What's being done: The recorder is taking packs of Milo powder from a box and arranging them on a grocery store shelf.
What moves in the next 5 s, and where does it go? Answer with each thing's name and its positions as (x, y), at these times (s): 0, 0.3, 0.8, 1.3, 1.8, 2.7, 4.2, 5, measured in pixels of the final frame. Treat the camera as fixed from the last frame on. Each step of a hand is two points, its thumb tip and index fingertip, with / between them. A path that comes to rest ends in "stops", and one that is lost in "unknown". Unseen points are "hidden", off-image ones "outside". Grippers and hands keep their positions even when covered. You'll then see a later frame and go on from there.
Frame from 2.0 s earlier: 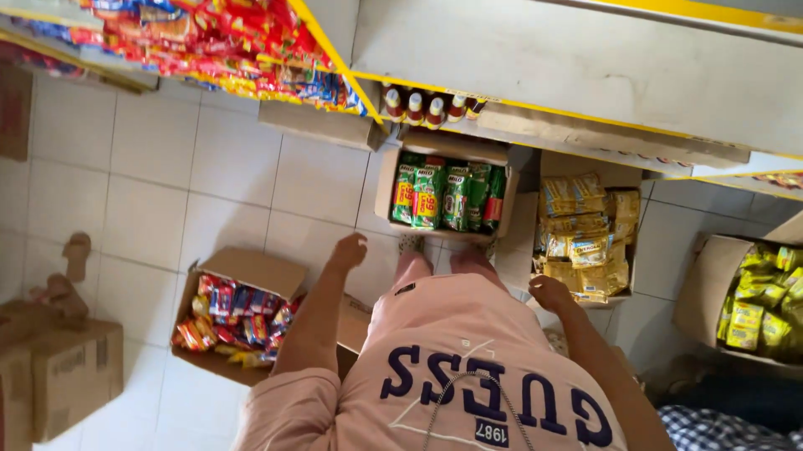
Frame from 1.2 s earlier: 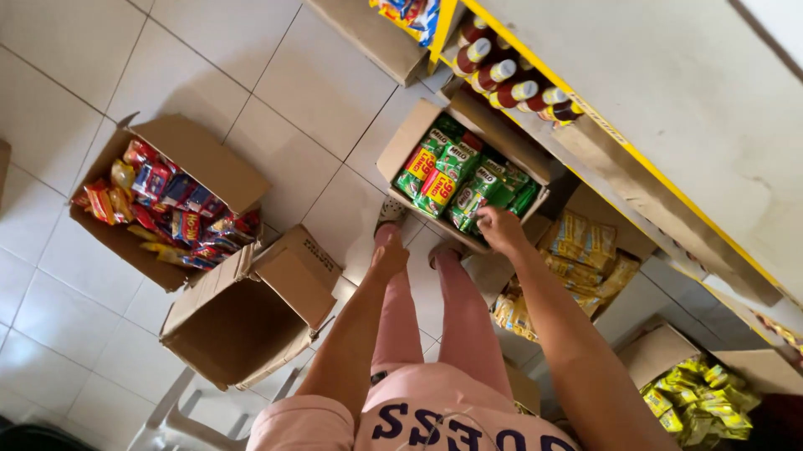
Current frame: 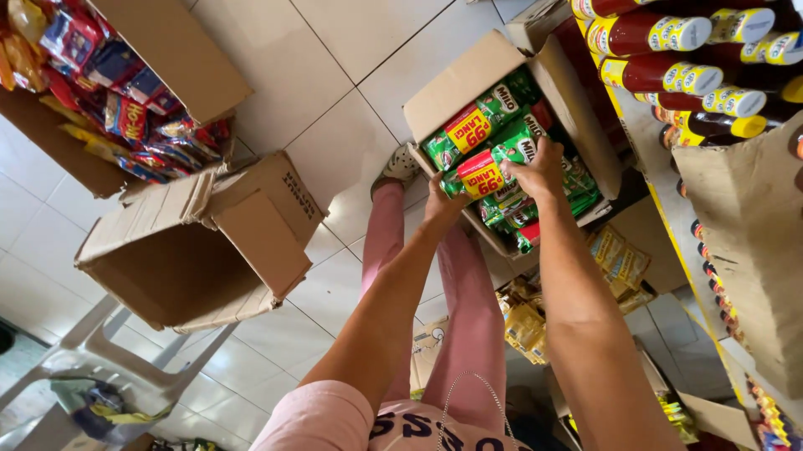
green Milo pack with red and yellow promo label: (488, 170) (497, 189) (506, 282) (548, 354) outside hidden hidden hidden
left hand: (468, 195)/(437, 173) (471, 212)/(443, 192) (476, 326)/(465, 249) (517, 415)/(508, 350) outside/(628, 450) unknown
right hand: (503, 164)/(535, 141) (512, 188)/(538, 159) (542, 305)/(566, 265) (640, 404)/(638, 364) outside unknown

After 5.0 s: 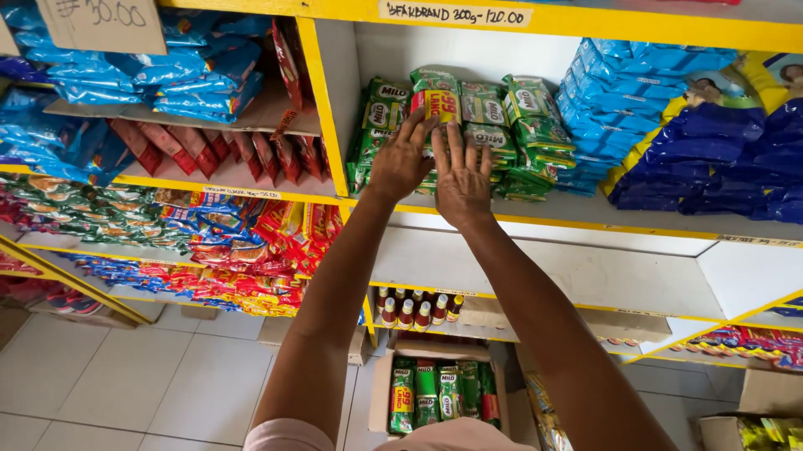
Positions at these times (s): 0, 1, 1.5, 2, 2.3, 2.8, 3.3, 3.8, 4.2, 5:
green Milo pack with red and yellow promo label: (437, 113) (461, 132) (461, 132) (461, 132) hidden hidden hidden hidden hidden hidden
green Milo pack: (449, 393) (449, 393) (449, 393) (449, 393) (449, 393) (449, 393) (449, 393) (449, 393) (452, 369) (456, 378)
left hand: (434, 160)/(433, 116) (430, 175)/(429, 139) (436, 392)/(440, 380) outside/(372, 443) outside/(387, 444) outside outside (473, 418)/(450, 405) (472, 395)/(452, 383) (472, 396)/(450, 393)
right hand: (444, 178)/(439, 129) (463, 249)/(448, 228) (475, 391)/(465, 384) outside outside outside (523, 441)/(520, 436) (479, 396)/(479, 387) (466, 385)/(472, 382) (469, 388)/(474, 383)

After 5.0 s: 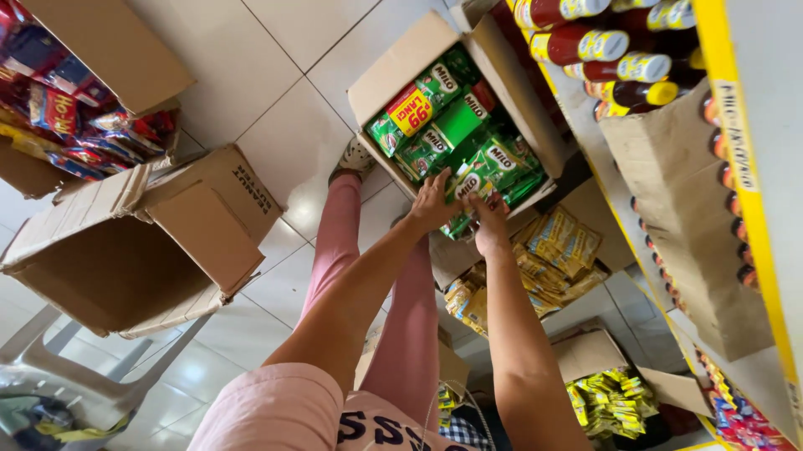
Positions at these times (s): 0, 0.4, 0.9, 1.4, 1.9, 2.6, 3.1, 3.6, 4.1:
green Milo pack: (478, 183) (486, 259) (514, 394) outside outside outside outside outside outside
left hand: (466, 204)/(446, 167) (479, 274)/(458, 236) (496, 408)/(488, 339) outside outside outside outside outside outside
right hand: (474, 195)/(483, 191) (486, 277)/(495, 252) (610, 393)/(537, 347) outside outside outside outside outside outside

